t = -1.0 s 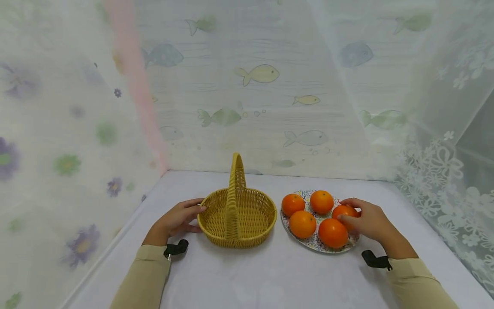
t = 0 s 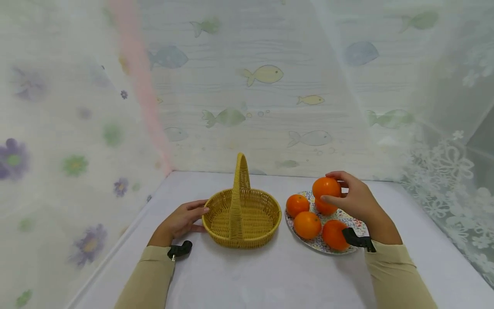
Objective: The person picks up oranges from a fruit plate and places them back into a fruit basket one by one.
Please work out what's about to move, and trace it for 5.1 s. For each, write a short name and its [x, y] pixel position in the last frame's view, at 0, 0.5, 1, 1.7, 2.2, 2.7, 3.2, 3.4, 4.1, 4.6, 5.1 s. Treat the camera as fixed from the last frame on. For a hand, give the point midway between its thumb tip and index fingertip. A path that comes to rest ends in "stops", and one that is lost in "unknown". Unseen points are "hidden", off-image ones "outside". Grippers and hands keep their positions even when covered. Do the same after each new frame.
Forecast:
orange: [326, 191] [305, 192] [284, 200] [270, 207] [266, 212] [260, 217] stops
right hand: [320, 187] [301, 190] [282, 200] [268, 207] [264, 212] [264, 216] [271, 209] [278, 205] [303, 192] [319, 189] [321, 195]

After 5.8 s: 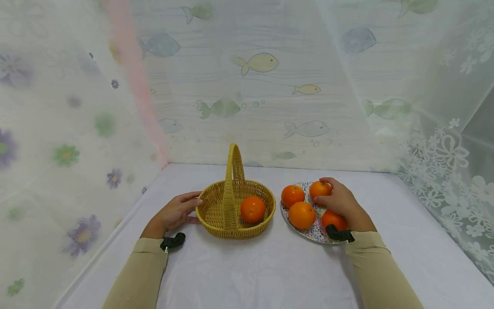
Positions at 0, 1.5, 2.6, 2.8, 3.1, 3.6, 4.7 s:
orange: [320, 192] [319, 186] [298, 181] [293, 184] [286, 186] [278, 191] [250, 207]
right hand: [314, 189] [315, 182] [297, 180] [291, 183] [285, 185] [276, 190] [260, 204]

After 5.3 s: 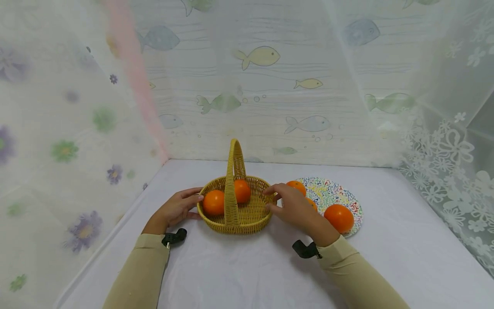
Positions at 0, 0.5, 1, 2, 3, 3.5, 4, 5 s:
orange: [307, 209] [307, 209] [307, 209] [307, 209] [305, 209] [308, 201] [306, 196] [294, 185]
right hand: [263, 200] [275, 192] [291, 183] [286, 188] [294, 184] [296, 187] [290, 188] [285, 183]

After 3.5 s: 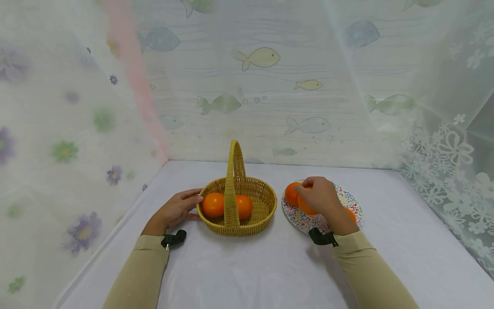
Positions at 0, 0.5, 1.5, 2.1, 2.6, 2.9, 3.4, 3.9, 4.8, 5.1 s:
orange: [309, 202] [306, 197] [294, 186] [285, 186] [277, 191] [273, 193] [269, 195] [262, 200] stops
right hand: [296, 188] [290, 189] [285, 184] [276, 183] [270, 189] [268, 191] [264, 193] [259, 198] stops

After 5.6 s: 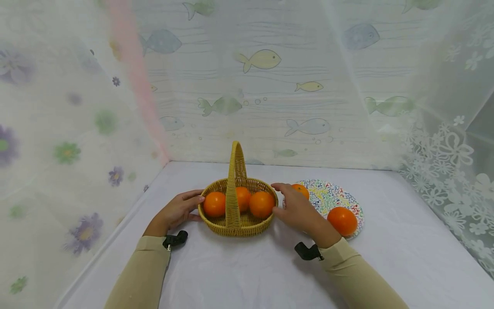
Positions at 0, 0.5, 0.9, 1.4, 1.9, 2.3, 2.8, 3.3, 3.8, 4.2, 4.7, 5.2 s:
orange: [299, 194] [299, 194] [299, 194] [296, 194] [298, 194] [297, 194] [296, 193] [295, 190] [291, 188] [287, 188] [285, 188] [280, 188]
right hand: [270, 197] [281, 192] [289, 187] [292, 188] [294, 190] [294, 192] [295, 191] [292, 188] [288, 186] [284, 186] [282, 187] [276, 187]

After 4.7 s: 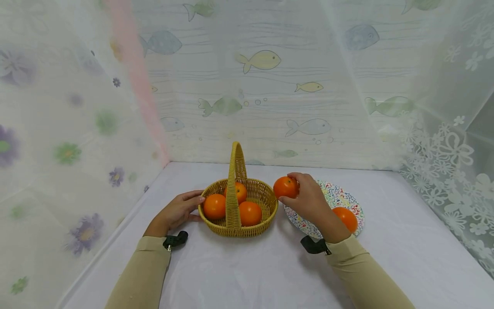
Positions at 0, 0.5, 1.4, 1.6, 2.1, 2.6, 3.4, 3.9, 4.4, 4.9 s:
orange: [286, 188] [280, 189] [272, 193] [269, 194] [263, 202] [262, 202] [260, 207] stops
right hand: [282, 187] [276, 188] [266, 191] [263, 193] [259, 200] [259, 200] [260, 205] [275, 202] [306, 206] [326, 207]

